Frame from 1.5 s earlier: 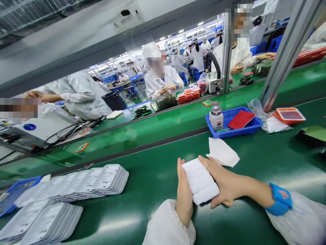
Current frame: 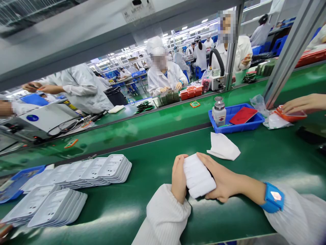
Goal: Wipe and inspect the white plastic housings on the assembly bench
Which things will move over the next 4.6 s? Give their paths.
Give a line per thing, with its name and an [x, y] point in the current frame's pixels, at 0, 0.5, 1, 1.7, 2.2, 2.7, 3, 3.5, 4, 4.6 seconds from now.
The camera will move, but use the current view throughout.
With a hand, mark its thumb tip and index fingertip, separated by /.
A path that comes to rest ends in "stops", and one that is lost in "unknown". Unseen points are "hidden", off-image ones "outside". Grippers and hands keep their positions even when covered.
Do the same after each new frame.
stack of white plastic housings: [199, 176] [199, 176] [200, 174] [201, 159] [199, 164] [199, 168] [204, 170] [211, 171] [202, 163] [218, 165]
left hand: [183, 157]/[188, 159] [182, 156]/[189, 159] [186, 157]/[189, 157] [200, 171]/[185, 154] [205, 175]/[179, 152] [205, 177]/[177, 155] [208, 179]/[182, 156] [211, 182]/[192, 155] [203, 170]/[180, 151] [203, 158]/[219, 162]
right hand: [210, 198]/[197, 152] [210, 198]/[196, 154] [211, 195]/[198, 151] [221, 150]/[203, 153] [216, 152]/[205, 143] [217, 154]/[207, 144] [225, 159]/[207, 148] [215, 168]/[209, 155] [221, 186]/[209, 141] [234, 151]/[218, 141]

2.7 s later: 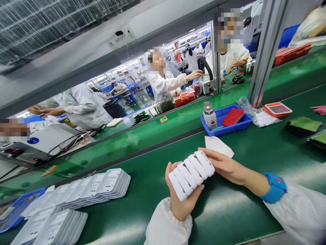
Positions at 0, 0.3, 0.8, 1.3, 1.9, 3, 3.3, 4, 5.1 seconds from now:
stack of white plastic housings: [191, 175] [196, 176] [204, 177] [195, 169] [209, 170] [207, 168] [204, 171] [205, 169] [197, 177]
left hand: [199, 184]/[170, 165] [202, 185]/[174, 164] [206, 187]/[185, 163] [197, 176]/[175, 159] [196, 164]/[212, 166] [192, 165]/[209, 167] [190, 166]/[206, 162] [190, 166]/[207, 161] [209, 184]/[170, 167]
right hand: [207, 159]/[197, 150] [213, 164]/[199, 154] [206, 173]/[202, 160] [213, 191]/[201, 146] [220, 155]/[207, 146] [213, 160]/[211, 139] [207, 185]/[203, 148] [206, 177]/[208, 143] [212, 180]/[206, 152]

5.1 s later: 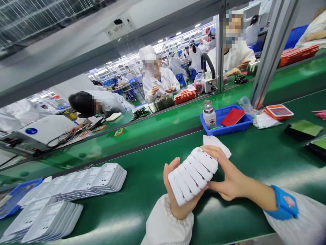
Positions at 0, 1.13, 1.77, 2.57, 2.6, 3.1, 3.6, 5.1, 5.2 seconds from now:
stack of white plastic housings: [193, 176] [191, 173] [200, 170] [189, 179] [189, 179] [187, 179] [187, 180] [199, 179] [199, 180]
left hand: [204, 183]/[166, 165] [192, 184]/[178, 155] [203, 179]/[197, 151] [191, 193]/[173, 164] [190, 194]/[172, 165] [190, 192]/[169, 164] [183, 182]/[172, 165] [195, 180]/[210, 198] [195, 179]/[210, 196]
right hand: [208, 180]/[203, 151] [208, 185]/[193, 160] [212, 203]/[195, 155] [202, 190]/[191, 161] [203, 190]/[191, 160] [201, 193]/[193, 157] [203, 201]/[195, 155] [211, 158]/[199, 154] [211, 158]/[199, 154]

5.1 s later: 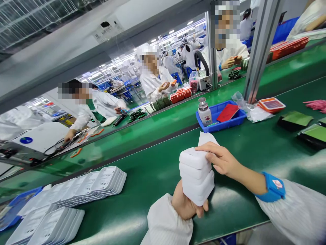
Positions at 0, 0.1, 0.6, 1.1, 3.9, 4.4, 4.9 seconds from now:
stack of white plastic housings: [196, 176] [196, 176] [197, 174] [198, 169] [184, 150] [180, 148] [180, 148]
white plastic housing: hidden hidden hidden hidden [178, 146] [183, 169] [188, 169]
left hand: [193, 177]/[207, 193] [192, 176]/[208, 191] [190, 170]/[213, 182] [184, 169]/[205, 171] [194, 160]/[170, 140] [180, 167]/[172, 150] [194, 175]/[193, 166]
right hand: [206, 154]/[194, 151] [206, 154]/[194, 151] [207, 162]/[197, 151] [202, 176]/[195, 151] [193, 151]/[191, 150] [200, 166]/[196, 167] [196, 163]/[197, 167]

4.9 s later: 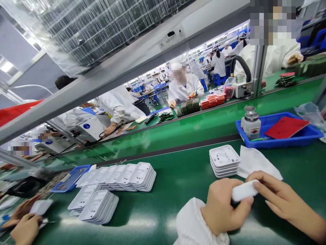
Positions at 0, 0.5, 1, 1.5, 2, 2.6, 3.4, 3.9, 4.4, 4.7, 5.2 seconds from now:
white plastic housing: [245, 191] [242, 182] [239, 178] [213, 167] [192, 161] [192, 173] [192, 173] [192, 173] [192, 173] hidden hidden
white plastic housing: [224, 156] [224, 156] [224, 156] [224, 156] [224, 156] [234, 162] [230, 177] [229, 180] [185, 161] [186, 168] [182, 169]
white plastic housing: hidden hidden hidden hidden hidden hidden [227, 158] [227, 158] [227, 158] [227, 158] [233, 164]
left hand: [248, 200]/[245, 187] [239, 189]/[236, 180] [232, 177]/[231, 168] [204, 159]/[209, 162] [196, 165]/[193, 159] [223, 180]/[209, 156] [226, 181]/[223, 173] [220, 169]/[229, 176] [191, 165]/[185, 158] [194, 175]/[185, 166] [206, 175]/[201, 161]
right hand: [250, 185]/[248, 189] [240, 189]/[239, 183] [244, 189]/[242, 178] [243, 193]/[235, 181] [237, 177]/[231, 162] [253, 175]/[250, 178] [240, 187]/[235, 176] [240, 179]/[240, 186] [245, 180]/[240, 172] [242, 179]/[235, 167] [248, 175]/[247, 178]

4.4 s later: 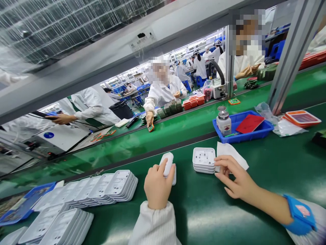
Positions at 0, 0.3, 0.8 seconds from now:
white plastic housing: [166, 164] [167, 170] [163, 172]
left hand: [172, 167]/[167, 160] [176, 176]/[168, 168] [187, 174]/[182, 161]
right hand: [219, 174]/[214, 167] [217, 173]/[211, 163] [221, 169]/[220, 172]

